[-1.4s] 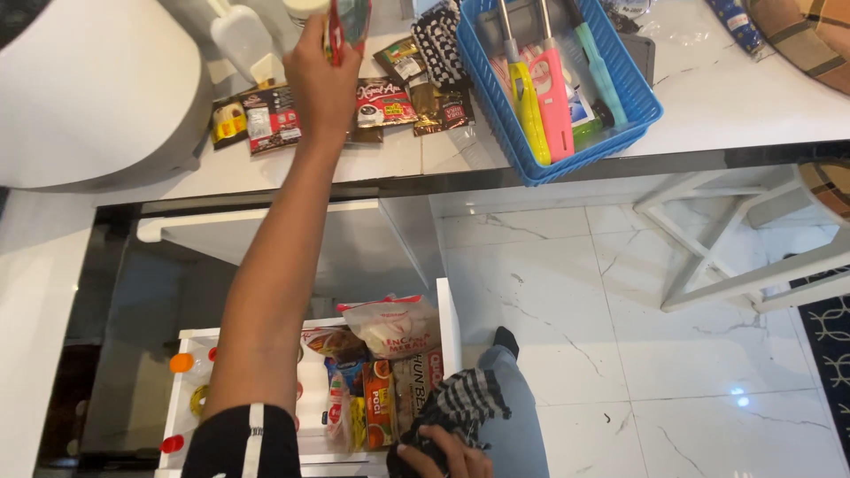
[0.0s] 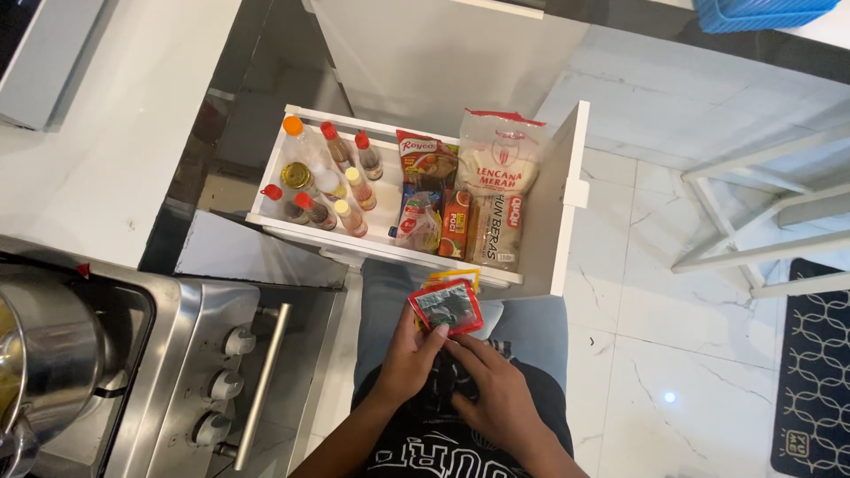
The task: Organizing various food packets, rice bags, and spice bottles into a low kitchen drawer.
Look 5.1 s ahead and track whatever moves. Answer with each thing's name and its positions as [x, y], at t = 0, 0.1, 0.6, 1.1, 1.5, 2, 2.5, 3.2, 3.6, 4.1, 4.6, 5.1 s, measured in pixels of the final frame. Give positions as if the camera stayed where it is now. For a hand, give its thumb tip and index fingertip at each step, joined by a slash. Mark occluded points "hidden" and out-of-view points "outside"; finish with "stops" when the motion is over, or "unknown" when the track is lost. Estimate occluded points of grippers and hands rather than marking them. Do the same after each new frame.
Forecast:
red and yellow seasoning sachets: [448, 304] [451, 306] [456, 301] [468, 300] [467, 307] [425, 232] [416, 194] [404, 205] [399, 210] stops
black checkered cloth: [456, 377] [455, 376] [464, 356] [463, 351] [460, 358] [527, 292] [525, 261] stops
left hand: [440, 325]/[434, 293] [445, 326]/[441, 297] [438, 323]/[439, 294] [447, 316]/[452, 305] [439, 313]/[447, 296] [403, 232]/[396, 222] [398, 185]/[406, 185] [401, 183]/[396, 177] [384, 192]/[382, 190] [386, 205]/[386, 206] [389, 202]/[390, 203] [400, 205]/[398, 199]
right hand: [460, 394]/[446, 340] [457, 395]/[449, 339] [469, 364]/[471, 324] [465, 364]/[466, 320] [461, 369]/[457, 326] [545, 306]/[557, 271] [536, 273]/[546, 240] [539, 270]/[549, 239] [535, 269]/[547, 240] [534, 265]/[549, 235] [534, 261]/[549, 235] [536, 269]/[548, 236]

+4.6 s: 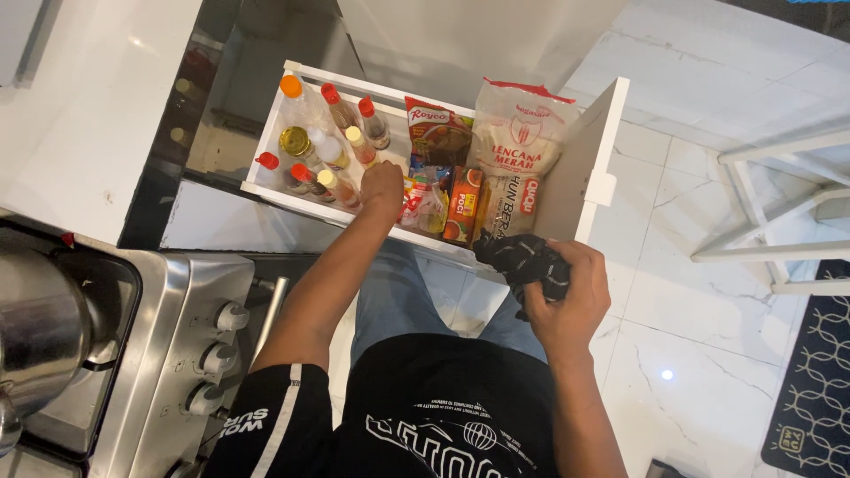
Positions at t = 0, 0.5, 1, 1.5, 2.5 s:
left hand: [389, 181]/[391, 182] [401, 184]/[399, 178] [399, 175]/[401, 172] [392, 180]/[391, 180] [536, 15]/outside

